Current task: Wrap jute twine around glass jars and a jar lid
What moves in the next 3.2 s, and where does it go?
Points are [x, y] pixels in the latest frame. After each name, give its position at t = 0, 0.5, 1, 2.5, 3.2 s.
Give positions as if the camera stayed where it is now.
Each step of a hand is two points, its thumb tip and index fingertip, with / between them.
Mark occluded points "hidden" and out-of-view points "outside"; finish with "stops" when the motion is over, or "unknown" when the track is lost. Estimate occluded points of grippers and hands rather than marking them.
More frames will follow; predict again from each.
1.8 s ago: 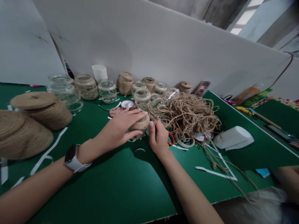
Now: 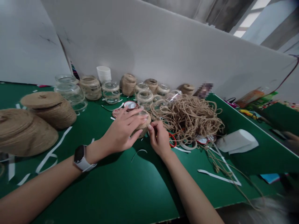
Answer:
twine-wrapped glass jar: [142, 123] [140, 122] [129, 126] [117, 121] [122, 118]
left hand: [141, 130]/[148, 123] [145, 133]/[146, 124] [135, 127]/[123, 113] [110, 104]/[125, 106] [119, 113]/[124, 112]
right hand: [149, 127]/[149, 130] [151, 126]/[150, 129] [144, 124]/[141, 128] [123, 100]/[130, 109] [123, 99]/[131, 107]

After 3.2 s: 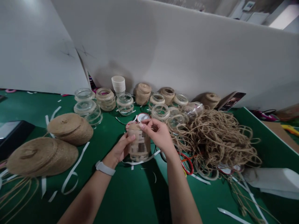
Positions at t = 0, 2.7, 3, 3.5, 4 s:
twine-wrapped glass jar: [139, 142] [148, 129] [151, 129] [144, 132] [142, 135]
short white paper strip: [106, 162] [106, 162] [103, 164] [104, 152] hidden
left hand: [135, 136]/[140, 130] [100, 206]/[102, 177] [105, 194]/[103, 166] [108, 193]/[110, 165] outside/[95, 196]
right hand: [141, 125]/[148, 132] [167, 114]/[170, 124] [169, 114]/[171, 123] [160, 116]/[164, 125] [160, 116]/[164, 126]

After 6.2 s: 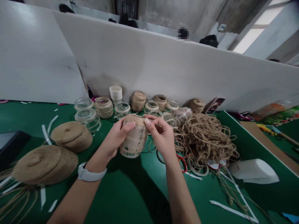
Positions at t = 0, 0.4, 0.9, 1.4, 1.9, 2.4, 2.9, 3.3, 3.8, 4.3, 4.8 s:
twine-wrapped glass jar: [133, 136] [132, 137] [133, 134] [130, 139] [128, 140] [127, 140] [128, 141] [128, 141] [132, 141] stops
left hand: [138, 121]/[139, 116] [132, 118]/[136, 118] [132, 118]/[136, 118] [130, 127]/[132, 126] [128, 129]/[131, 125] [127, 128]/[128, 121] [128, 129]/[130, 126] [127, 129]/[129, 129] [129, 130]/[131, 128] [128, 130]/[131, 127] [132, 129]/[132, 124]
right hand: [147, 121]/[149, 129] [145, 122]/[147, 129] [143, 121]/[145, 129] [139, 127]/[139, 134] [137, 128]/[138, 136] [133, 128]/[138, 135] [132, 129]/[137, 135] [135, 130]/[138, 134] [136, 130]/[141, 134] [139, 130]/[143, 133] [137, 128]/[142, 134]

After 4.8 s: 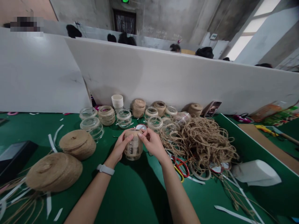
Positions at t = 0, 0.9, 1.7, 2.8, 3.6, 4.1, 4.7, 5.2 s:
left hand: [134, 135]/[134, 130] [135, 135]/[133, 128] [133, 133]/[132, 127] [136, 134]/[134, 128] [132, 133]/[134, 132] [135, 137]/[133, 135] [138, 138]/[135, 135] [136, 141]/[132, 137]

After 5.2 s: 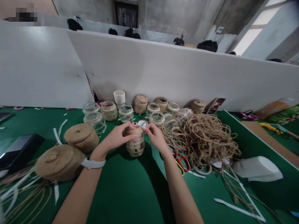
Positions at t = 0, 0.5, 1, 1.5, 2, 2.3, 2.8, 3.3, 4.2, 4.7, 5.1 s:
twine-wrapped glass jar: [135, 142] [133, 142] [130, 143] [137, 138] [135, 139] [134, 139] [134, 140] [133, 140] [133, 154] [139, 163] [138, 164]
thin white tape roll: [166, 154] [166, 154] [166, 154] [166, 154] [166, 154] [166, 154] [166, 154] [166, 154] [166, 154] [166, 165] [167, 165]
left hand: [137, 135]/[134, 132] [138, 133]/[138, 128] [136, 133]/[132, 132] [137, 129]/[139, 126] [138, 131]/[137, 129] [134, 131]/[134, 129] [137, 131]/[132, 131] [137, 131]/[137, 129] [136, 162]/[139, 148] [140, 176]/[145, 164] [141, 174]/[146, 162]
right hand: [143, 127]/[146, 132] [140, 128]/[144, 133] [139, 129]/[142, 134] [143, 126]/[146, 131] [142, 129]/[145, 133] [142, 129]/[145, 133] [141, 129]/[144, 134] [140, 129]/[141, 131] [156, 145]/[157, 145] [165, 175]/[159, 173] [164, 169]/[162, 161]

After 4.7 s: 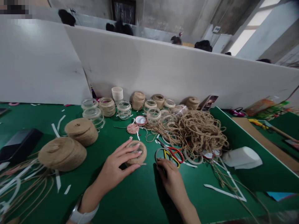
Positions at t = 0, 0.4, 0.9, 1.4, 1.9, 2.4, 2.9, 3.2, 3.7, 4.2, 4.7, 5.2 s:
twine-wrapped glass jar: [136, 154] [136, 154] [134, 144] stops
thin white tape roll: [162, 156] [163, 156] [155, 164] [145, 167] [136, 160] [151, 162] [151, 162] [154, 158] [155, 160] [154, 164] [167, 168] [167, 170]
left hand: [138, 165]/[142, 154] [138, 163]/[143, 152] [132, 156]/[135, 145] [136, 157]/[136, 172] [126, 157]/[120, 159] [142, 169]/[140, 164] [141, 168]/[140, 170] [139, 168]/[137, 173] [143, 164]/[144, 172] [147, 164]/[143, 170] [146, 168]/[145, 172] [149, 173]/[152, 165]
right hand: [160, 166]/[155, 164] [160, 160]/[158, 153] [167, 155]/[164, 148] [158, 159]/[150, 157] [150, 166]/[144, 159] [148, 172]/[143, 163] [147, 175]/[141, 165] [153, 174]/[145, 170] [153, 171]/[144, 166] [151, 173]/[155, 154] [155, 168]/[154, 163] [153, 176]/[148, 172]

